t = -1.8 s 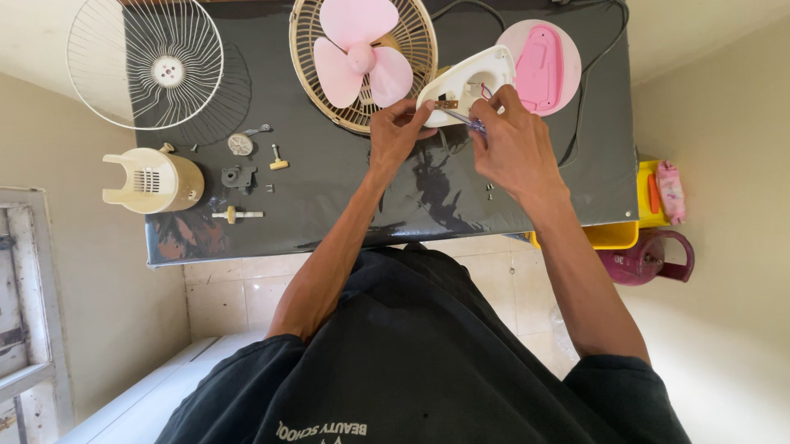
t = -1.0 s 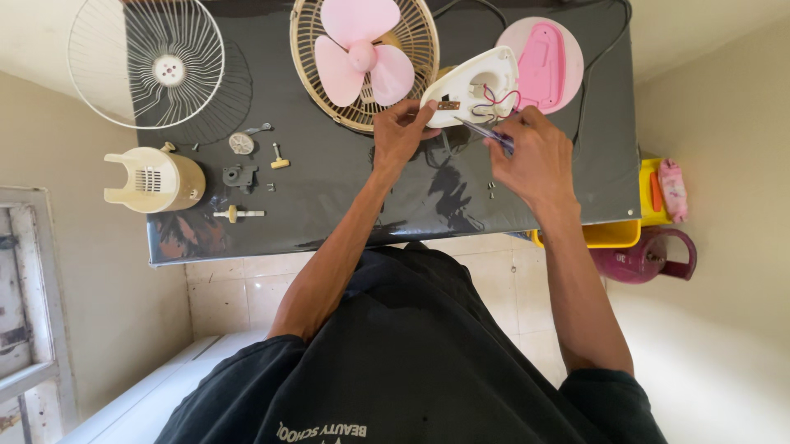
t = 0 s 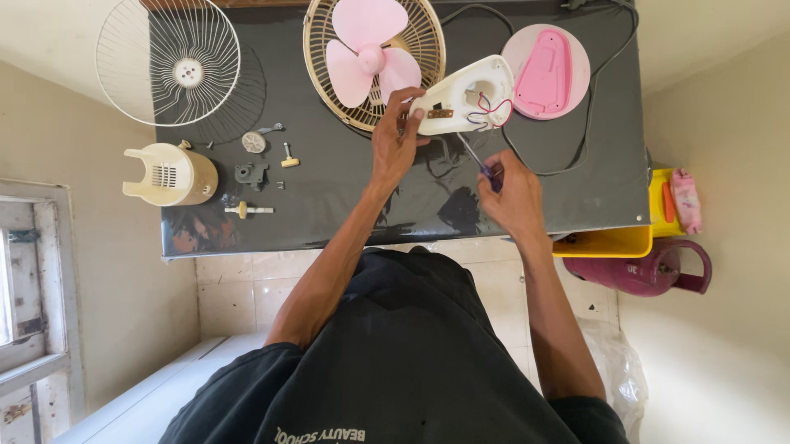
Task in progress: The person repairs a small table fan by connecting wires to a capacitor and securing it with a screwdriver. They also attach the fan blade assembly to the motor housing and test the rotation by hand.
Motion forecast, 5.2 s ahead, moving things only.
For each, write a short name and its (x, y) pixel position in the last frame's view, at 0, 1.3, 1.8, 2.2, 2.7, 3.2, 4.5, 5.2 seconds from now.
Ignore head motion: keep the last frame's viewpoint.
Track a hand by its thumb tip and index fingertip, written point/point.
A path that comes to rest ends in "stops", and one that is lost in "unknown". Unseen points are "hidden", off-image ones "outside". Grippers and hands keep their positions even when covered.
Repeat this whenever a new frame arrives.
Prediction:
table fan with white base: (465, 96) (467, 107) (470, 109) stops
purple-handled screwdriver: (481, 164) (459, 131) (472, 157) (470, 154) (469, 153) (466, 147) stops
left hand: (421, 109)/(420, 89) (430, 129)/(431, 111) (433, 128)/(435, 109) (432, 129)/(435, 111) stops
right hand: (484, 175)/(491, 163) (447, 143)/(450, 115) (472, 168)/(471, 143) (468, 162)/(461, 142) (468, 162)/(460, 142) (469, 157)/(460, 136) (470, 158)/(464, 139) (463, 153)/(471, 151)

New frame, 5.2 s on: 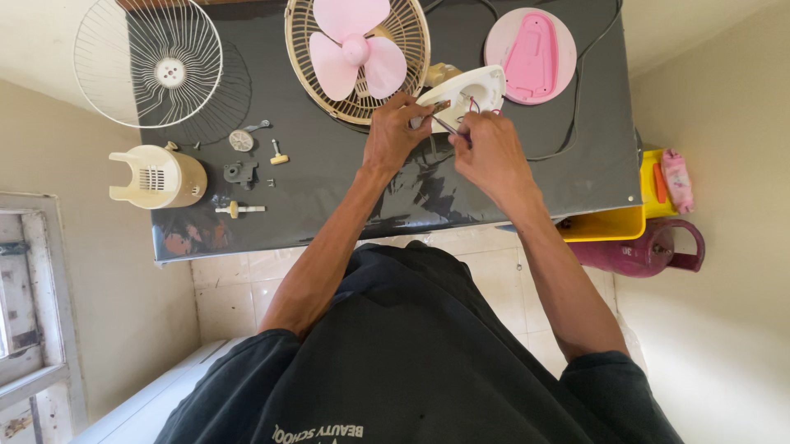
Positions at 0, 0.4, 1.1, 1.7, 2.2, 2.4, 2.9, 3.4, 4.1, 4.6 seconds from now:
table fan with white base: (463, 97) (463, 99) (460, 97) (460, 101) (459, 109) (456, 110) (452, 103) (429, 92) (453, 123) (447, 127)
purple-handled screwdriver: (456, 133) (456, 134) (455, 132) (456, 131) (455, 137) (456, 139) (443, 140) (414, 140) (437, 173) (434, 177)
left hand: (426, 120)/(428, 104) (425, 121)/(428, 106) (425, 122)/(428, 106) (427, 121)/(429, 106) (421, 126)/(427, 108) (417, 126)/(411, 93) (409, 125)/(409, 101) (387, 132)/(384, 116) (419, 166)/(411, 152) (417, 169)/(406, 157)
right hand: (455, 139)/(463, 137) (451, 139)/(464, 137) (455, 141)/(469, 133) (451, 137)/(465, 132) (465, 148)/(468, 136) (460, 151)/(465, 140) (441, 148)/(454, 147) (409, 144)/(426, 152) (434, 179)/(447, 184) (431, 180)/(442, 188)

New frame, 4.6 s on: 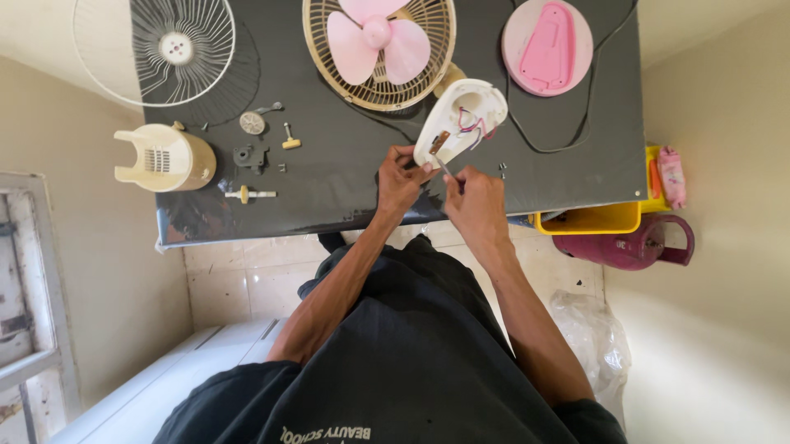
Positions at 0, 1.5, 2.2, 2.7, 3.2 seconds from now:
purple-handled screwdriver: (449, 175) (466, 170) (467, 169) (469, 167) (458, 175)
left hand: (428, 165)/(417, 152) (438, 161)/(430, 145) (439, 159)/(431, 142) (440, 159)/(432, 142) (432, 165)/(423, 151)
right hand: (446, 178)/(456, 186) (464, 174)/(470, 179) (466, 171)/(477, 179) (468, 174)/(482, 173) (454, 180)/(467, 178)

